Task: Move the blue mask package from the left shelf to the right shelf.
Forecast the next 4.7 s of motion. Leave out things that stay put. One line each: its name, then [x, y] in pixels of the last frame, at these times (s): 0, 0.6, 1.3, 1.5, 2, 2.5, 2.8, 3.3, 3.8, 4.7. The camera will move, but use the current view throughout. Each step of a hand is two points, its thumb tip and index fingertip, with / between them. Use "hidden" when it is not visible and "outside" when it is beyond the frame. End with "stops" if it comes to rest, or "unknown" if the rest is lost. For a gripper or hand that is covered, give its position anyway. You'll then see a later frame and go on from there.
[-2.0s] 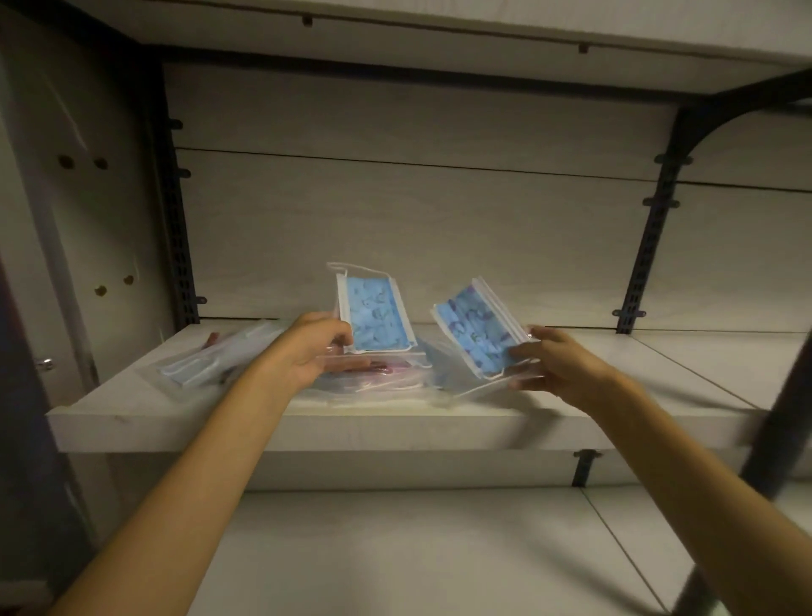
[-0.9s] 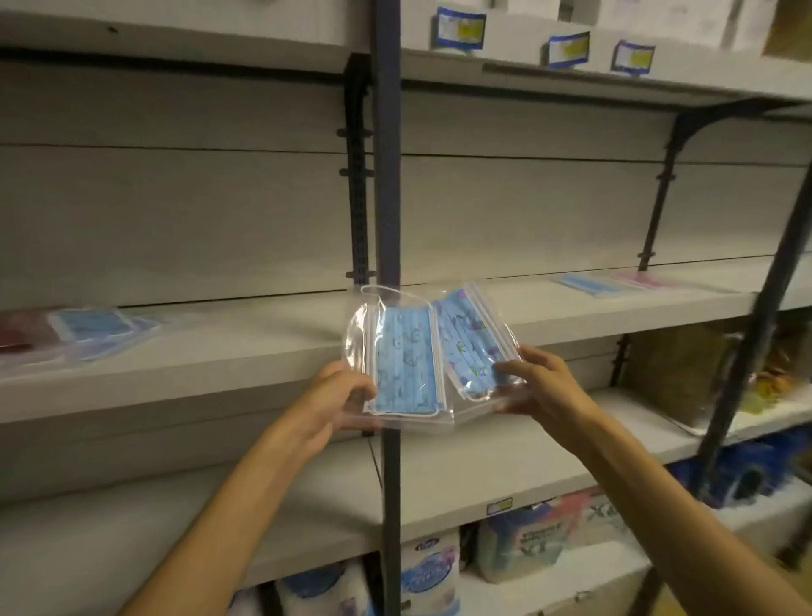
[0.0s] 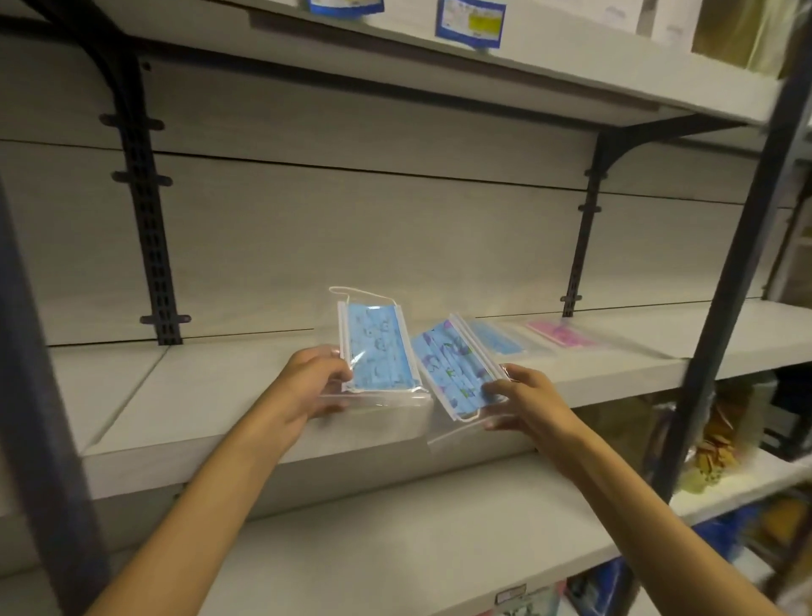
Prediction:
light blue mask package: [378, 347] [439, 317] [488, 337] stops
blue patterned mask package: [457, 368] [534, 333] [557, 323] [530, 319] [417, 339] [389, 353] [391, 351] [402, 349] stops
left hand: [347, 377]/[354, 364] [431, 329]/[426, 324] [505, 344]/[454, 322] [479, 316]/[451, 319] [384, 325]/[369, 315] [353, 338]/[341, 334] [361, 339]/[348, 332] [298, 396]/[292, 372] outside outside
right hand: [485, 391]/[475, 382] [568, 343]/[560, 334] [590, 333]/[583, 328] [563, 330]/[558, 322] [440, 340]/[441, 337] [420, 351]/[410, 355] [418, 346]/[411, 344] [348, 392]/[334, 381] outside outside

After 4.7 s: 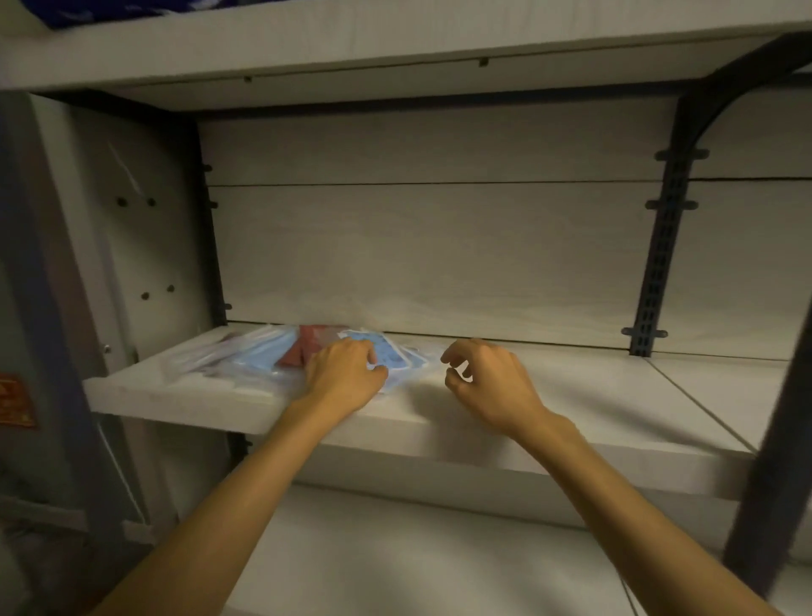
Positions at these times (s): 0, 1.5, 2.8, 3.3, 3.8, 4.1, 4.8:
blue patterned mask package: [377, 349] [307, 336] [454, 379] [743, 500] outside outside outside
blue patterned mask package: hidden [385, 354] [553, 413] outside outside outside outside
left hand: [380, 364]/[375, 359] [279, 349]/[283, 345] [406, 408]/[421, 384] [693, 546]/[704, 500] outside outside outside
right hand: [450, 372]/[442, 360] [395, 369]/[424, 363] [570, 455]/[583, 413] outside outside outside outside

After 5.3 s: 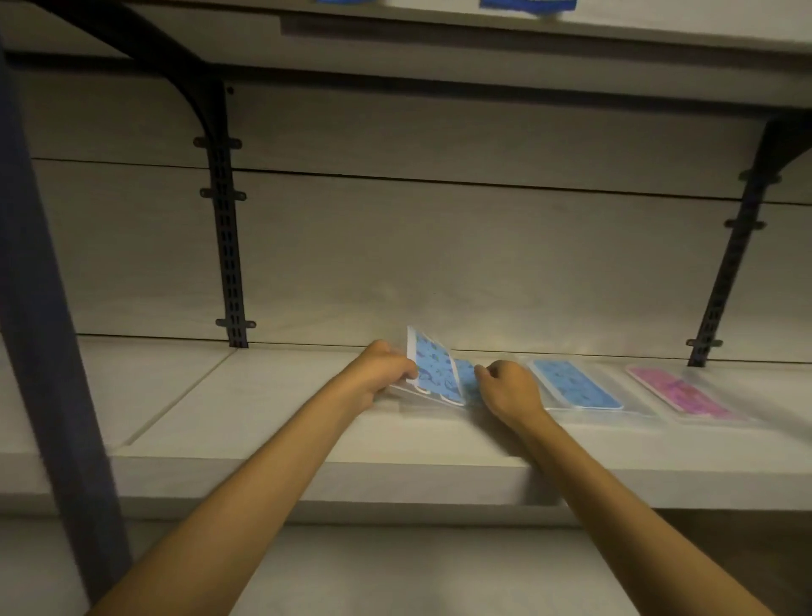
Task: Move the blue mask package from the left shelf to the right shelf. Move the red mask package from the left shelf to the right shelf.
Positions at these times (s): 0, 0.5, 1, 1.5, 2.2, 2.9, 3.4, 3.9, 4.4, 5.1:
blue patterned mask package: [435, 368] [454, 384] [446, 384] stops
left hand: [417, 376]/[407, 367] [437, 390]/[426, 380] [370, 375]/[368, 354] [102, 446]/[113, 427] outside outside outside outside outside outside
right hand: [482, 367]/[488, 392] [471, 385]/[480, 378] [407, 394]/[401, 379] [138, 447]/[142, 421] outside outside outside outside outside outside

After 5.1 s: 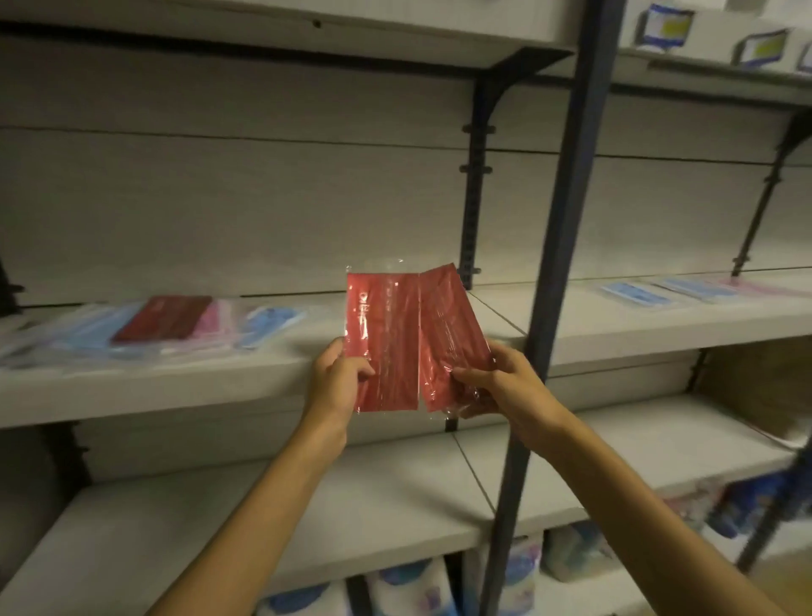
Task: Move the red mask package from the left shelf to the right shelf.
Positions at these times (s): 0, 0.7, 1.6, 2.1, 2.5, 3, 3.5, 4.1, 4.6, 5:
red mask package: [383, 340] [620, 331] [579, 302] [566, 301] hidden hidden hidden hidden hidden hidden
red mask package: [452, 338] [653, 334] [609, 287] [569, 296] [549, 304] [556, 300] [568, 296] stops
left hand: [370, 372]/[376, 357] [623, 344]/[623, 335] [584, 301]/[556, 287] [570, 291]/[562, 298] [578, 301]/[554, 303] [589, 292]/[566, 284] [630, 307]/[613, 294] [479, 382]/[470, 362] [260, 379]/[251, 359] [146, 334]/[131, 341]
right hand: [453, 371]/[451, 348] [696, 362]/[685, 350] [649, 294]/[642, 291] [607, 299]/[608, 296] [586, 302]/[588, 297] [601, 295]/[596, 292] [636, 309]/[618, 298] [532, 368]/[519, 349] [372, 364]/[364, 349] [262, 331]/[260, 320]

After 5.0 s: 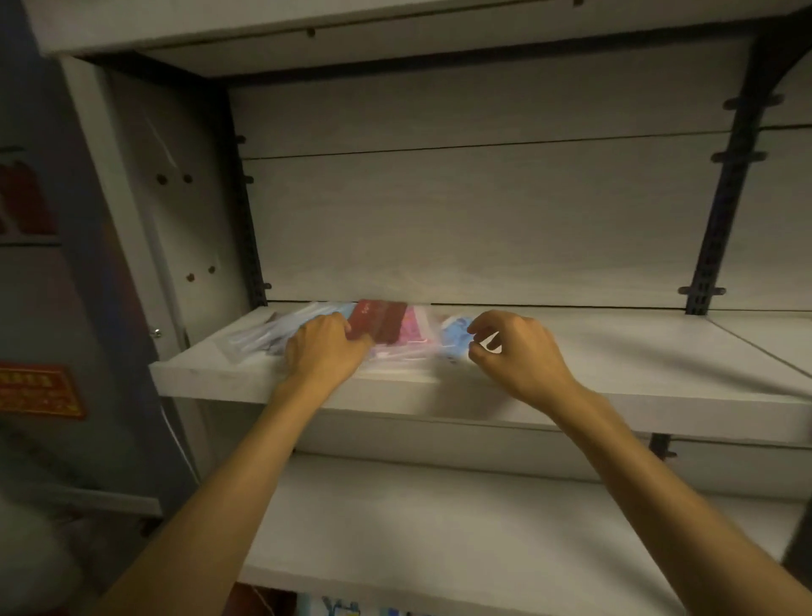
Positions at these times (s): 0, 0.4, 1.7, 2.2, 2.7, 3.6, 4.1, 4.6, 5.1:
red mask package: [378, 320] [375, 320] [323, 301] [393, 315] [638, 390] outside outside outside hidden
red mask package: hidden hidden [444, 313] [514, 320] [718, 395] outside outside outside outside
left hand: [366, 335]/[353, 339] [371, 334]/[343, 322] [304, 319]/[310, 307] [366, 351]/[385, 338] [626, 449]/[643, 424] outside outside outside outside
right hand: [474, 345]/[469, 332] [425, 335]/[420, 328] [420, 327]/[416, 326] [488, 340]/[488, 329] outside/[808, 429] outside outside outside outside

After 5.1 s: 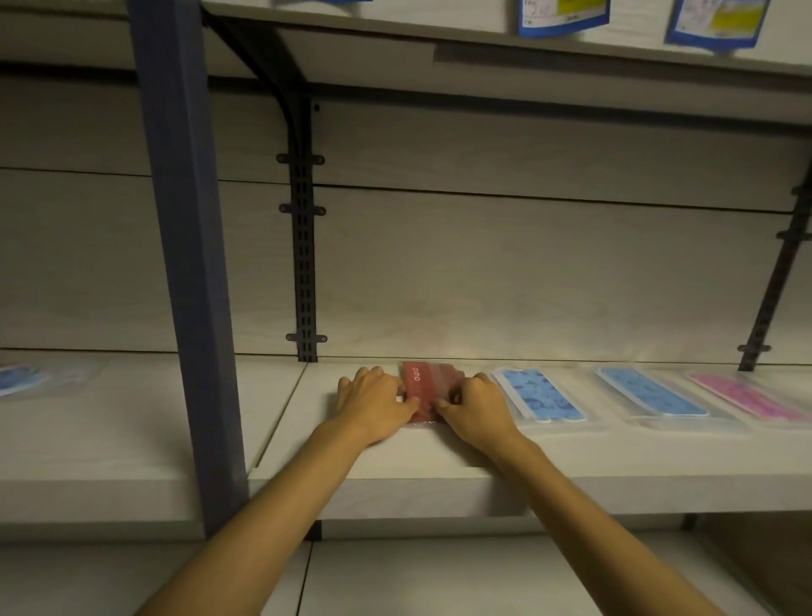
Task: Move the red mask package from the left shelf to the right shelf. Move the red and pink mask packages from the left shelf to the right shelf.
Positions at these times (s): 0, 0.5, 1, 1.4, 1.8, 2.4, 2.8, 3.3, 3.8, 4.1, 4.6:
red mask package: [431, 389] [421, 385] [446, 382] [446, 382] [446, 382] [446, 382] hidden hidden hidden hidden hidden
left hand: [417, 394]/[402, 395] [408, 391]/[396, 373] [331, 447]/[334, 413] [63, 531]/[88, 503] outside outside outside outside outside outside outside
right hand: [436, 400]/[451, 407] [434, 402]/[439, 384] [348, 450]/[342, 427] [124, 528]/[136, 497] outside outside outside outside outside outside outside

